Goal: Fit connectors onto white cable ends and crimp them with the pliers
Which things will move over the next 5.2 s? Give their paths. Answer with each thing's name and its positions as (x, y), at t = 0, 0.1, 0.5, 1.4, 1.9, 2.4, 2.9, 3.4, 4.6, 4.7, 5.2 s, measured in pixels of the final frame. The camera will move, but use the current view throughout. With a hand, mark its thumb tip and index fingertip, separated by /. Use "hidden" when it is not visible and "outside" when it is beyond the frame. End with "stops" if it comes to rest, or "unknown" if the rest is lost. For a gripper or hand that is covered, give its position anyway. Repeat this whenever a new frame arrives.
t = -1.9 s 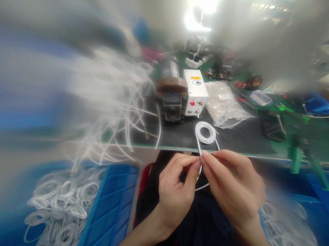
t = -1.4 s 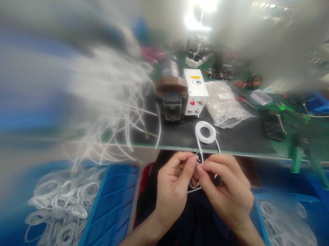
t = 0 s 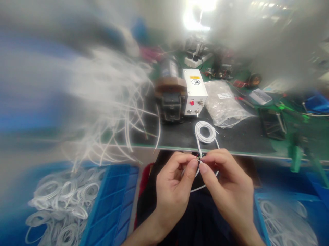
left hand: (196, 162)/(199, 163) (196, 163)/(199, 163) (197, 162)/(200, 164) (195, 163)/(197, 166) (196, 163)/(198, 165) (200, 166)/(201, 168) (198, 164)/(200, 168) (198, 165)/(201, 171) (199, 167)/(203, 169) stops
right hand: (203, 165)/(202, 164) (202, 165)/(203, 162) (203, 165)/(202, 168) (199, 167)/(199, 173) (202, 165)/(203, 172) (205, 163)/(206, 167) (203, 163)/(204, 167) (204, 164)/(206, 172) (205, 162)/(205, 168) (205, 161)/(206, 169) (206, 164)/(206, 166)

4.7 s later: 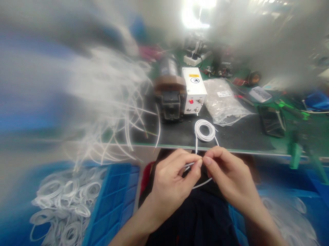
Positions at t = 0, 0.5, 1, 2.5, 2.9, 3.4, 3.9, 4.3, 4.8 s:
left hand: (199, 165)/(203, 164) (200, 160)/(203, 165) (202, 164)/(203, 170) (201, 159)/(203, 163) (199, 157)/(201, 161) (200, 160)/(202, 165) stops

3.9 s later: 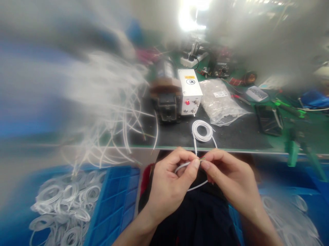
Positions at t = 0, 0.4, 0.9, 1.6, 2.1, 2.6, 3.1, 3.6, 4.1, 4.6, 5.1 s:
coiled white cable: (202, 140) (203, 140) (202, 140) (207, 139) (215, 137) (217, 138) (220, 137) (219, 138) (221, 138) (222, 138) (219, 138)
left hand: (197, 159)/(198, 166) (198, 163)/(200, 169) (199, 161)/(201, 165) (219, 160)/(221, 167) (242, 161)/(246, 166) (250, 164)/(252, 170) (256, 161)/(257, 168) (256, 161)/(258, 167) (263, 160)/(264, 166) (269, 160)/(270, 167) (268, 160)/(266, 167)
right hand: (202, 163)/(203, 167) (202, 165)/(203, 163) (204, 158)/(203, 163) (227, 159)/(225, 165) (250, 160)/(251, 168) (256, 163)/(257, 171) (265, 161)/(262, 169) (262, 161)/(260, 169) (268, 157)/(265, 165) (274, 157)/(269, 165) (301, 153)/(298, 154)

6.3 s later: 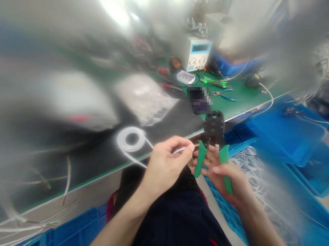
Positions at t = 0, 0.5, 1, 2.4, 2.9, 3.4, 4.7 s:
green-handled crimping pliers: (214, 143) (202, 144) (202, 142) (202, 143) (202, 144) (202, 143) (206, 141)
right hand: (213, 170)/(204, 149) (193, 167)/(193, 163) (195, 168)/(196, 165) (196, 168)/(196, 163) (197, 171)/(193, 159) (196, 169)/(194, 161) (200, 160)/(199, 154)

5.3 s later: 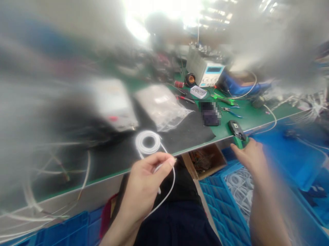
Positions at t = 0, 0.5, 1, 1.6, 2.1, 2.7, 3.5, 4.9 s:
coiled white cable: (150, 152) (142, 154) (139, 155) (139, 157) (136, 158) (135, 158) (134, 159) (132, 160)
green-handled crimping pliers: (239, 135) (222, 132) (222, 138) stops
small clear connector plug: hidden hidden hidden (165, 166) (157, 173) (159, 174) (155, 180) (149, 182)
left hand: (174, 158)/(174, 162) (136, 163)/(139, 167) (139, 171)/(141, 174) (148, 176)/(150, 184) (151, 177)/(153, 188) (152, 176)/(153, 188) (153, 182)/(157, 192) (149, 186)/(150, 185)
right hand: (232, 142)/(244, 138) (210, 132)/(214, 125) (172, 120)/(172, 121) (165, 160)/(160, 163) (160, 172)/(154, 168) (163, 174)/(158, 167) (161, 178)/(153, 177) (153, 181)/(147, 179)

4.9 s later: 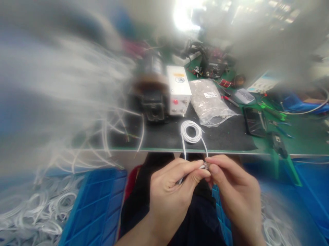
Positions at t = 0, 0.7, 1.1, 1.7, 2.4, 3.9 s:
coiled white cable: (191, 141) (187, 143) (182, 145) (181, 145) (183, 144) (189, 143)
small clear connector plug: (206, 166) (175, 146) (157, 143) (157, 145) (156, 134) (158, 119)
left hand: (205, 169)/(209, 168) (169, 157)/(164, 140) (152, 140)/(158, 137) (155, 143)/(160, 141) (153, 143)/(157, 140) (148, 146)/(148, 143)
right hand: (209, 166)/(205, 163) (165, 177)/(163, 172) (158, 166)/(159, 176) (156, 159)/(158, 173) (156, 145)/(158, 155) (156, 123)/(157, 131)

